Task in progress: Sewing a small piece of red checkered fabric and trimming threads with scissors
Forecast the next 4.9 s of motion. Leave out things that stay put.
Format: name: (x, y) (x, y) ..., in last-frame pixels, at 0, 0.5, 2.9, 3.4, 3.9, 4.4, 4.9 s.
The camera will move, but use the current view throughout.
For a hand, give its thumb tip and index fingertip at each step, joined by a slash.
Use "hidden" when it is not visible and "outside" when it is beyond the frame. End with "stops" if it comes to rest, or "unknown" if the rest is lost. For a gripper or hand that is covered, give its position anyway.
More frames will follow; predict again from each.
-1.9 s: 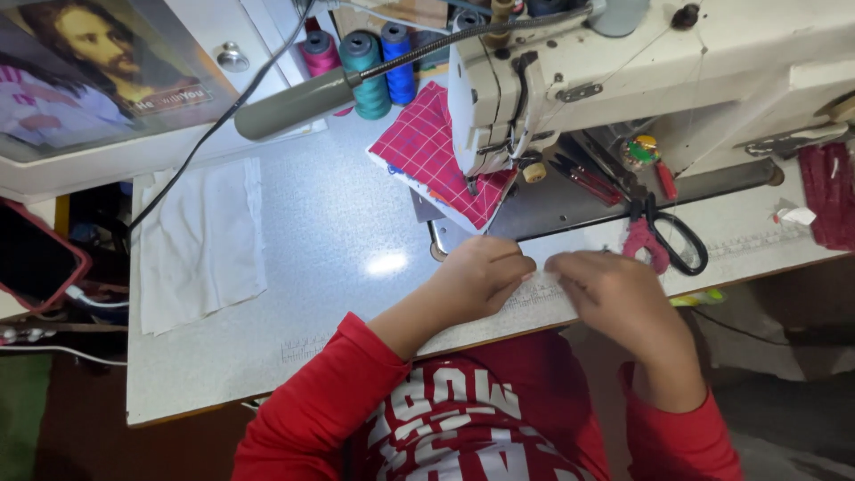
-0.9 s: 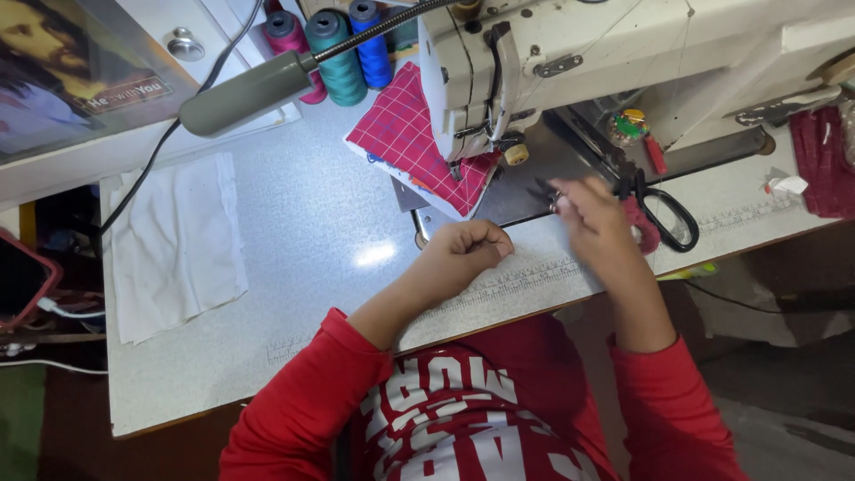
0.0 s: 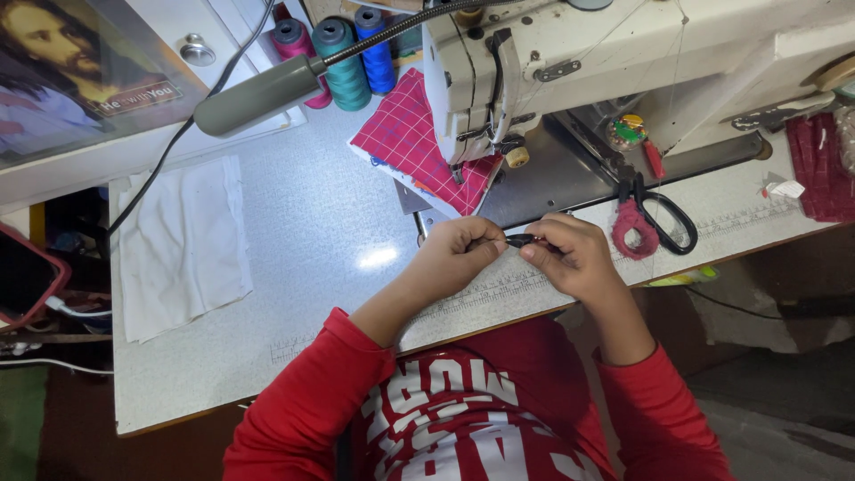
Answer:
small red thread snips with black blades: (534, 242) (566, 234) (534, 246) stops
left hand: (498, 248)/(506, 246) (490, 233)/(496, 225) (446, 182)/(443, 181) stops
right hand: (521, 247)/(522, 241) (552, 232)/(554, 233) unknown

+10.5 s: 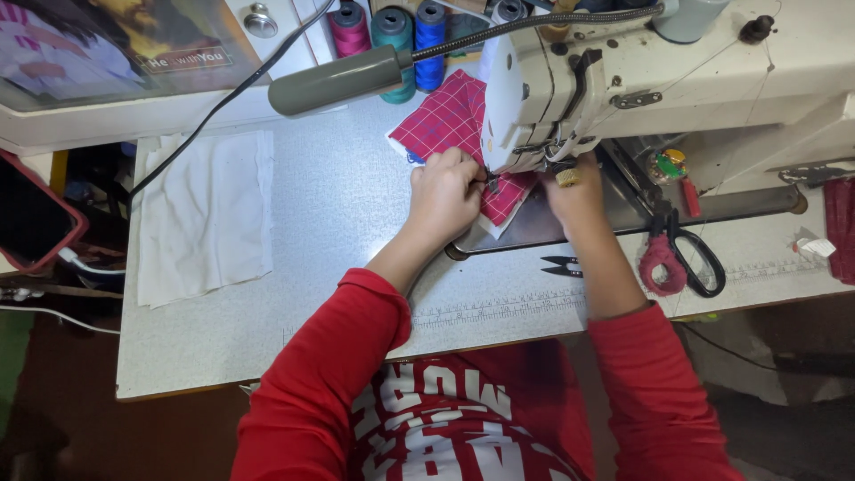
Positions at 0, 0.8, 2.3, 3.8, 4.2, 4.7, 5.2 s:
red checkered fabric piece with layered backing: (457, 150) (456, 152) (466, 182) (460, 163) (467, 176) (469, 192) (447, 172)
small red thread snips with black blades: (569, 267) (569, 267) (569, 269) (506, 209) (556, 239) (560, 211) (608, 228)
left hand: (480, 188)/(479, 183) (488, 193)/(485, 144) (484, 263)/(487, 199) (480, 172)/(482, 169) (481, 228)/(479, 226) (490, 212)/(477, 169) (476, 188)/(449, 145)
right hand: (553, 174)/(565, 150) (530, 183)/(551, 158) (552, 265)/(549, 238) (507, 220)/(520, 209) (542, 249)/(557, 232) (552, 229)/(558, 202) (504, 227)/(499, 209)

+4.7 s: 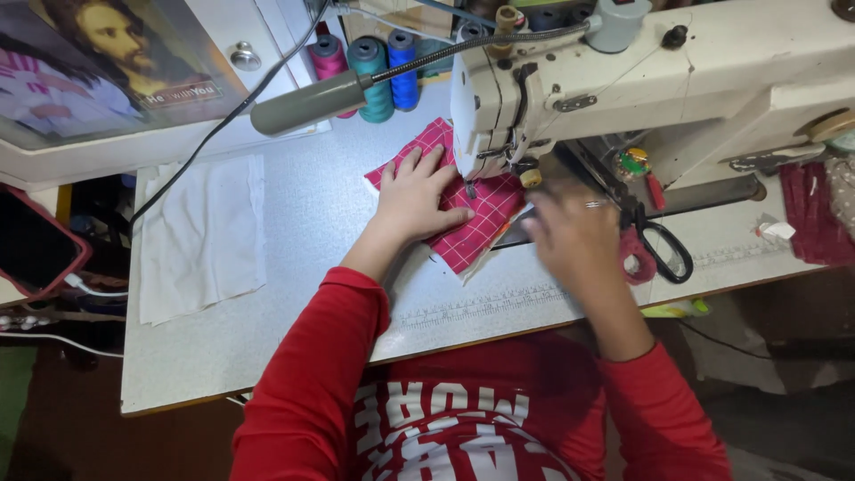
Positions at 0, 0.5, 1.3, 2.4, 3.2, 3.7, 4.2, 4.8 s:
red checkered fabric piece with layered backing: (448, 195) (426, 178) (375, 178) (353, 165) (352, 172) (379, 227) (407, 282) (420, 268)
small red thread snips with black blades: (537, 208) (583, 221) (583, 221) (462, 212) (477, 203) (575, 201) stops
larger orange fabric scrap: hidden hidden hidden hidden hidden hidden (370, 352) (403, 340)
left hand: (470, 213)/(455, 174) (455, 191)/(428, 153) (399, 193)/(371, 159) (374, 161)/(372, 170) (374, 171)/(370, 180) (386, 256)/(389, 261) (435, 277)/(444, 256) (468, 262)/(461, 212)
right hand: (530, 225)/(533, 199) (485, 226)/(480, 210) (491, 220)/(486, 206) (462, 221)/(471, 209) (477, 212)/(497, 217) (502, 217)/(492, 202) (511, 217)/(506, 208) (487, 199)/(485, 192)

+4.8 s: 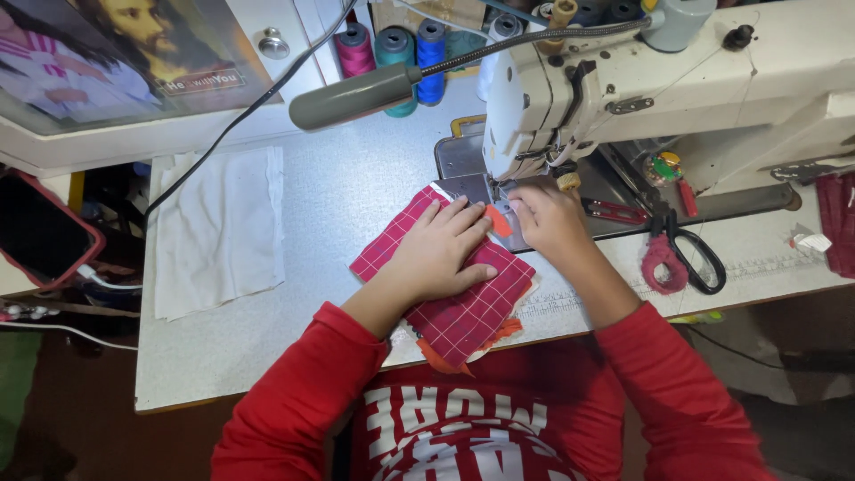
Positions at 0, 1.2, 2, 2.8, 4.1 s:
red checkered fabric piece with layered backing: (445, 277) (446, 257) (445, 256) (434, 256) (435, 256)
small narrow orange fabric scrap: (498, 220) (500, 207) (498, 210) (500, 198) (519, 237)
larger orange fabric scrap: (441, 358) (430, 374) stops
left hand: (496, 272)/(489, 220) (494, 230)/(492, 204) (493, 230)/(493, 202) (465, 254)/(463, 202) (478, 225)/(489, 225)
right hand: (513, 206)/(511, 199) (519, 228)/(503, 208) (520, 221)/(505, 204) (503, 219)/(492, 211) (509, 208)/(504, 206)

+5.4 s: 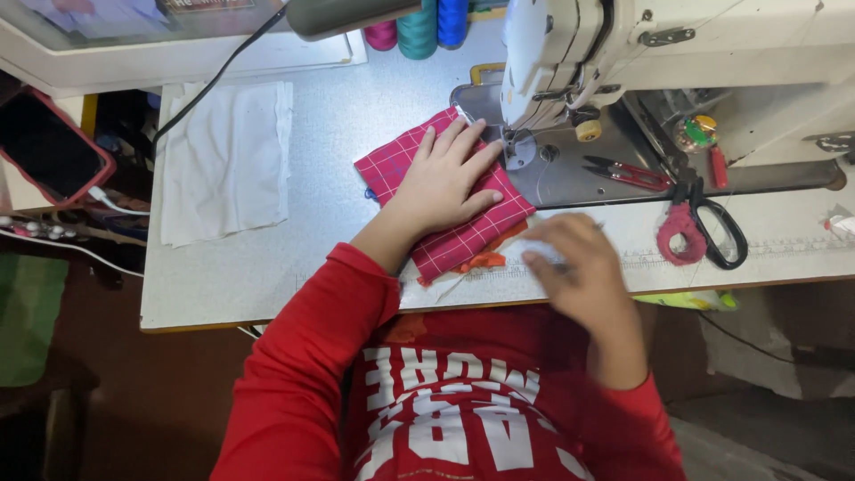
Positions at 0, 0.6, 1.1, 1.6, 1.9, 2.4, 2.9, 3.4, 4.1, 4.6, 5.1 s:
red checkered fabric piece with layered backing: (446, 198) (446, 195) (447, 198) (447, 196) (444, 189) (444, 189) (437, 183) (436, 183) (436, 182) (436, 191) (437, 191)
larger orange fabric scrap: (407, 327) (407, 327) (402, 330) (397, 331) (432, 360) (496, 283) (421, 241) (428, 270) (429, 250) hidden hidden
left hand: (502, 196)/(499, 144) (473, 198)/(469, 189) (439, 130)/(437, 133) (457, 228)/(451, 210) (457, 281)/(455, 237) (438, 216)/(454, 209) (436, 193)/(450, 189) (437, 193)/(448, 190) (437, 196)/(450, 192) (436, 203)/(450, 195) (450, 222)/(456, 184)
right hand: (526, 249)/(523, 237) (498, 256)/(488, 253) (417, 347)/(403, 315) (404, 334)/(403, 333) (432, 368)/(428, 362) (492, 297)/(491, 288) (421, 257)/(425, 236) (448, 278)/(451, 270) (451, 270)/(450, 258) (490, 250)/(481, 240) (505, 211)/(501, 208)

